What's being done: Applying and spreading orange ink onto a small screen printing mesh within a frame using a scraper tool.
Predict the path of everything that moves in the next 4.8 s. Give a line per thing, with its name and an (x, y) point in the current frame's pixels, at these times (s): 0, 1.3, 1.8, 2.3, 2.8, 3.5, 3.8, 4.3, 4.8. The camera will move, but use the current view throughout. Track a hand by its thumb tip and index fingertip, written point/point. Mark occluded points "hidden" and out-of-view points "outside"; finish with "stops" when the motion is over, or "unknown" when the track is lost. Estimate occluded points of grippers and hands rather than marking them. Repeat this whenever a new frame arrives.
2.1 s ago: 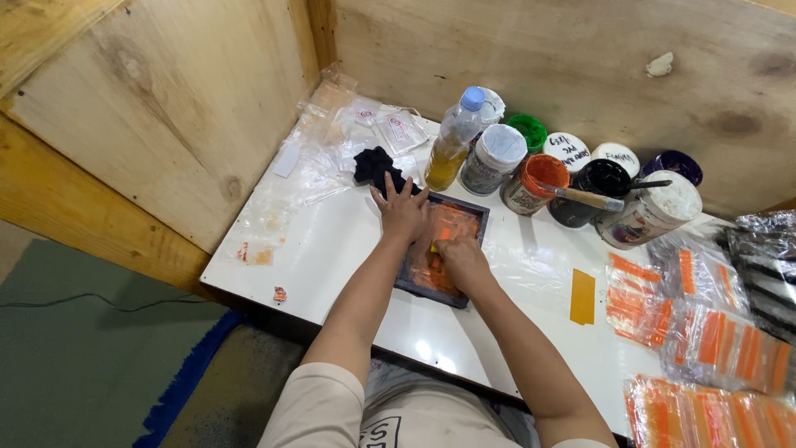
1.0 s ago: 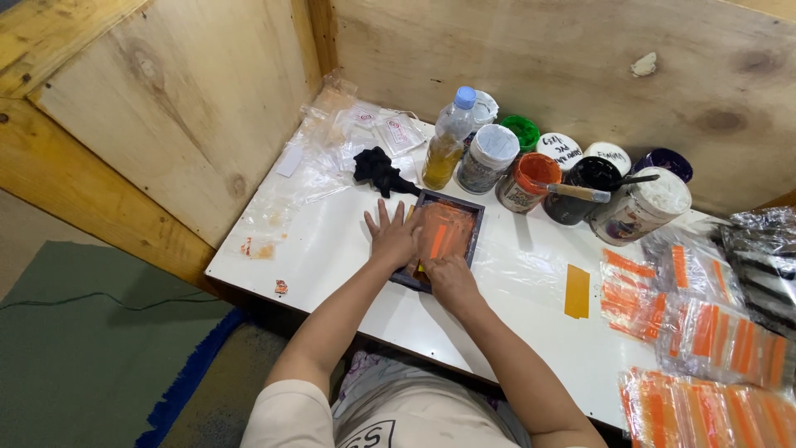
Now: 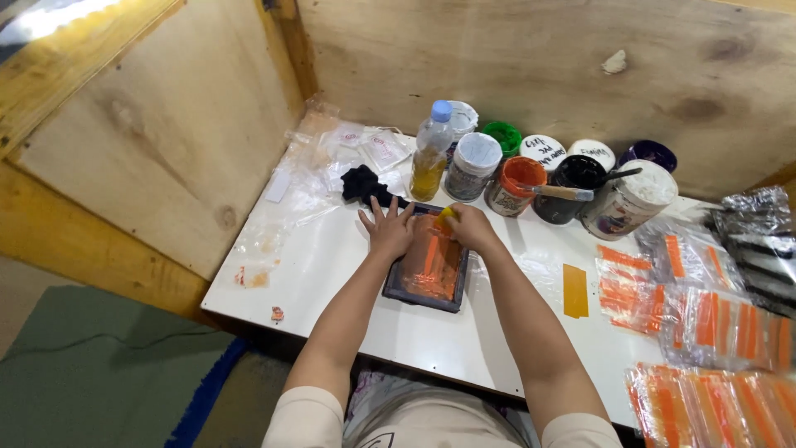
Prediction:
small yellow scraper: (445, 218) (431, 226) (425, 255) (418, 279) (417, 280) (414, 283) (419, 280) (456, 246) (441, 219)
right hand: (446, 218)/(445, 210) (440, 228)/(437, 229) (434, 263)/(433, 265) (427, 285)/(423, 284) (426, 284)/(423, 286) (424, 284)/(423, 286) (417, 286)/(421, 282) (457, 247)/(452, 241) (447, 224)/(442, 215)

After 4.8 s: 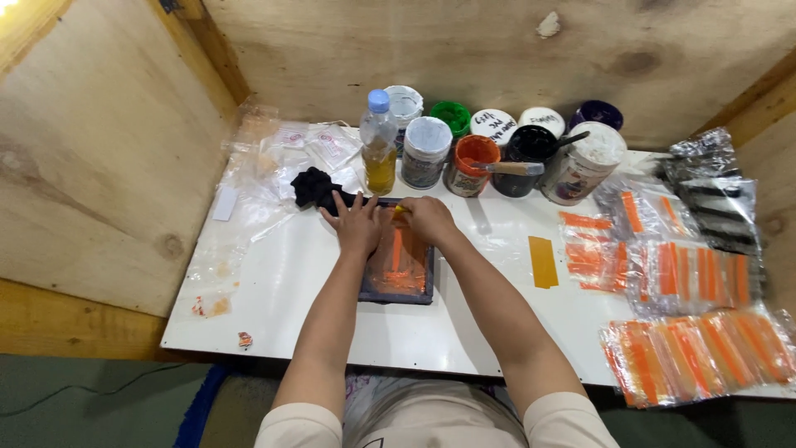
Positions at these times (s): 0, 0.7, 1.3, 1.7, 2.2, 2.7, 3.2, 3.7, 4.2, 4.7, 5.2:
small yellow scraper: (399, 213) (392, 230) (387, 273) (385, 278) (408, 225) (404, 212) (396, 214) (393, 227) (387, 262) (387, 282) (388, 276)
right hand: (405, 217)/(399, 209) (397, 231)/(399, 232) (399, 275)/(393, 274) (392, 285)/(391, 279) (409, 224)/(405, 217) (409, 215)/(403, 206) (402, 215)/(397, 211) (398, 229)/(395, 229) (396, 268)/(397, 271) (397, 285)/(396, 286) (392, 282)/(389, 277)

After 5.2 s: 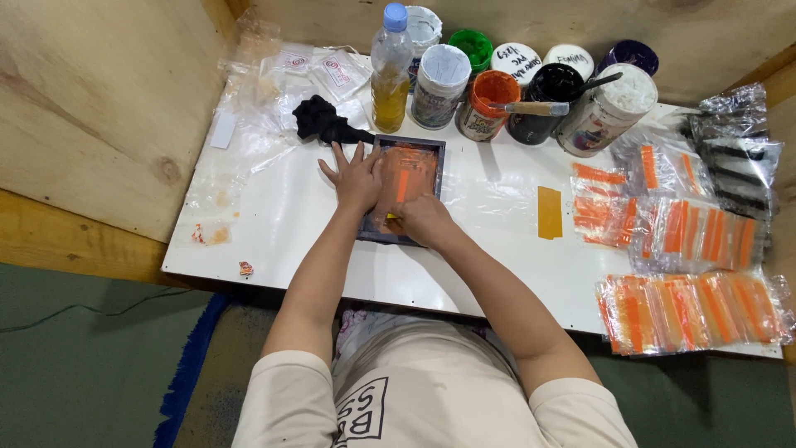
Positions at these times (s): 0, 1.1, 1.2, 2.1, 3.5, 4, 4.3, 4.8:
small yellow scraper: (392, 215) (401, 151) (399, 152) (393, 192) (416, 155) (406, 159) (401, 172) (393, 200)
left hand: (381, 160)/(379, 149) (386, 141)/(384, 130) (385, 143)/(383, 132) (383, 145)/(383, 134) (383, 167)/(378, 152) stops
right hand: (395, 221)/(392, 216) (408, 155)/(402, 148) (407, 155)/(402, 150) (397, 198)/(400, 197) (419, 157)/(416, 148) (412, 161)/(406, 157) (407, 173)/(411, 178) (404, 202)/(401, 203)

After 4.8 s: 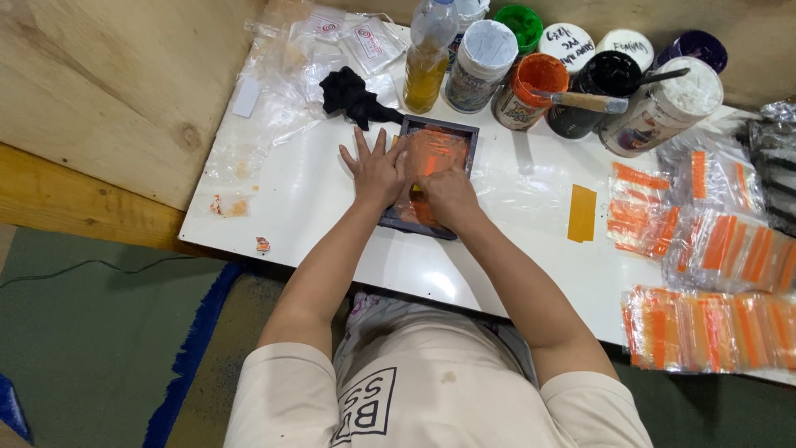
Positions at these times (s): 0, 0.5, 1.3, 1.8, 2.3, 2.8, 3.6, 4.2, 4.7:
small yellow scraper: (415, 188) (409, 207) (420, 189) (446, 142) (430, 145) (424, 163) (410, 207) (426, 181) (448, 144)
left hand: (405, 151)/(403, 139) (405, 149)/(404, 137) (411, 151)/(403, 137) (414, 130)/(409, 120) (410, 128)/(409, 118) (411, 128)/(409, 119) (411, 126)/(409, 115) (408, 127)/(407, 118) (410, 162)/(405, 147)
right hand: (428, 190)/(424, 192) (424, 209)/(422, 212) (423, 194)/(421, 188) (448, 147)/(445, 135) (434, 150)/(430, 145) (426, 166)/(426, 165) (420, 207)/(422, 213) (427, 185)/(424, 175) (453, 149)/(448, 139)

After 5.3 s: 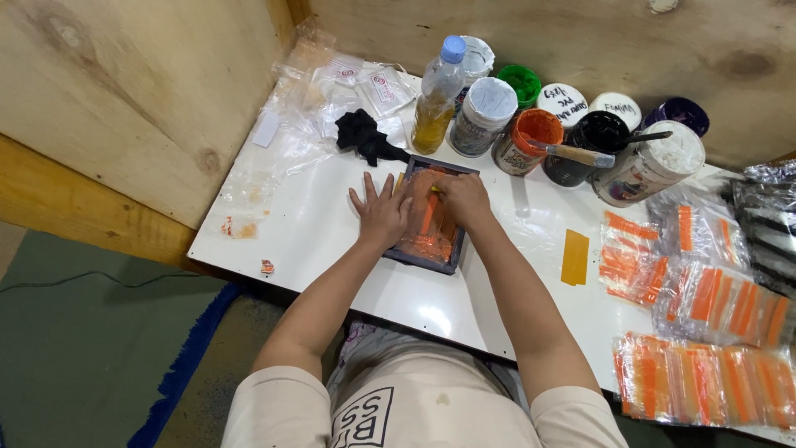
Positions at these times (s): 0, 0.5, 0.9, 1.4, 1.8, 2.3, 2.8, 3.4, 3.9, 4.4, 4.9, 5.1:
small yellow scraper: (434, 188) (424, 212) (416, 235) (414, 239) (414, 238) (444, 179) (433, 177) (420, 218) (413, 239) (412, 237) (410, 243) (415, 234)
left hand: (411, 198)/(406, 182) (411, 197)/(407, 181) (412, 196)/(406, 180) (420, 194)/(407, 176) (427, 171)/(413, 155) (419, 169)/(411, 159) (418, 169)/(412, 158) (418, 170)/(411, 159) (420, 170)/(411, 158) (415, 199)/(406, 178) stops
right hand: (441, 192)/(438, 191) (428, 217)/(428, 216) (423, 238)/(420, 237) (422, 243)/(421, 244) (419, 242)/(417, 242) (443, 184)/(441, 176) (440, 183)/(435, 179) (426, 220)/(429, 226) (420, 243)/(422, 247) (421, 241)/(421, 244) (420, 245)/(421, 251) (422, 239)/(421, 236)

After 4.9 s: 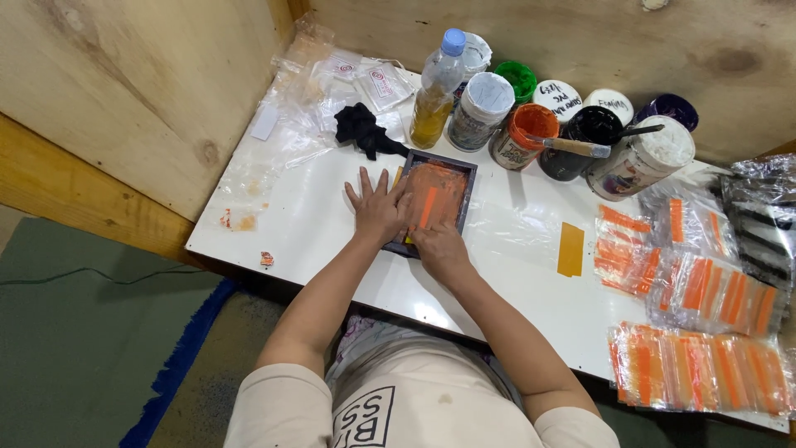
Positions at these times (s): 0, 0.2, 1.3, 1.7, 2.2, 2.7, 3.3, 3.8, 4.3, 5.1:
small yellow scraper: (410, 238) (416, 228) (421, 231) stops
left hand: (411, 193)/(405, 177) (413, 193)/(405, 179) (420, 162)/(414, 149) (420, 158)/(413, 149) (420, 159)/(414, 150) (419, 159)/(414, 150) (420, 157)/(413, 149) (418, 157)/(413, 148) (422, 160)/(413, 150) (425, 161)/(415, 149)
right hand: (420, 239)/(422, 245) (423, 234)/(422, 230) (426, 236)/(421, 228) (426, 238)/(420, 233) (438, 233)/(430, 221) (426, 236)/(425, 234) stops

